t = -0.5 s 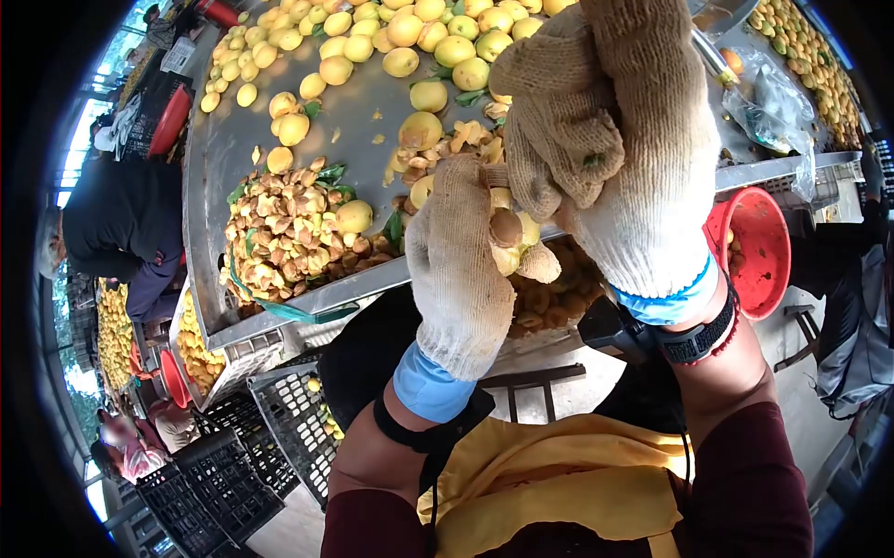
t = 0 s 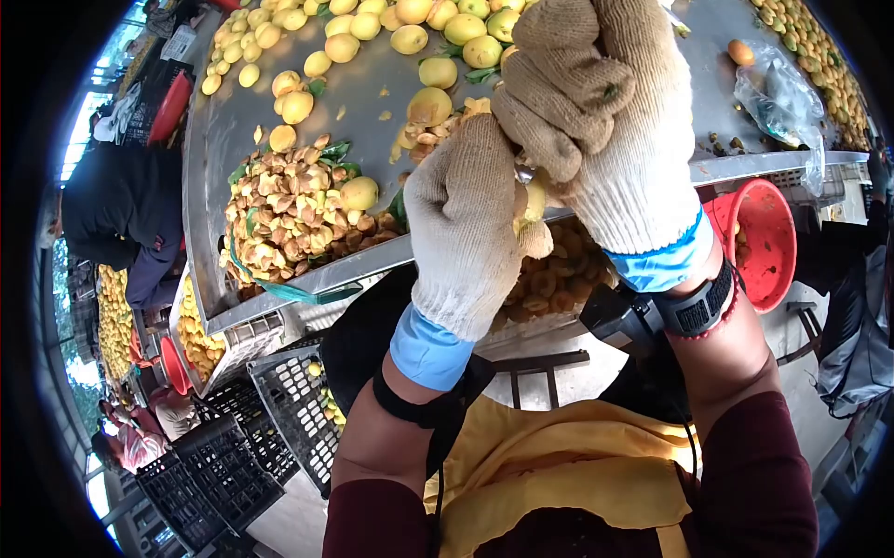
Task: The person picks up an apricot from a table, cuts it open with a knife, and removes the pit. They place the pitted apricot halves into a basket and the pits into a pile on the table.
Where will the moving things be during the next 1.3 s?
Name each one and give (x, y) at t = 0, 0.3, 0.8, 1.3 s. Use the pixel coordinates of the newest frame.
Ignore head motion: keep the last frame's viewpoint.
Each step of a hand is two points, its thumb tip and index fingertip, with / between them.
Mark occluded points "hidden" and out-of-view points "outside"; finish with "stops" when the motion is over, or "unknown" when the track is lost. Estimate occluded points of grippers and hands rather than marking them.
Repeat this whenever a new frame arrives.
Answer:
yellow apricot: (528, 202) (504, 176) (398, 128) (366, 150)
small metal knife: (527, 169) (509, 140) (498, 70) (391, 149)
left hand: (512, 158)/(508, 130) (483, 129)/(504, 117) (347, 94)/(407, 87) (281, 135)/(340, 98)
right hand: outside/(526, 32) (580, 2)/(534, 34) (468, 82)/(471, 104) (442, 247)/(418, 217)

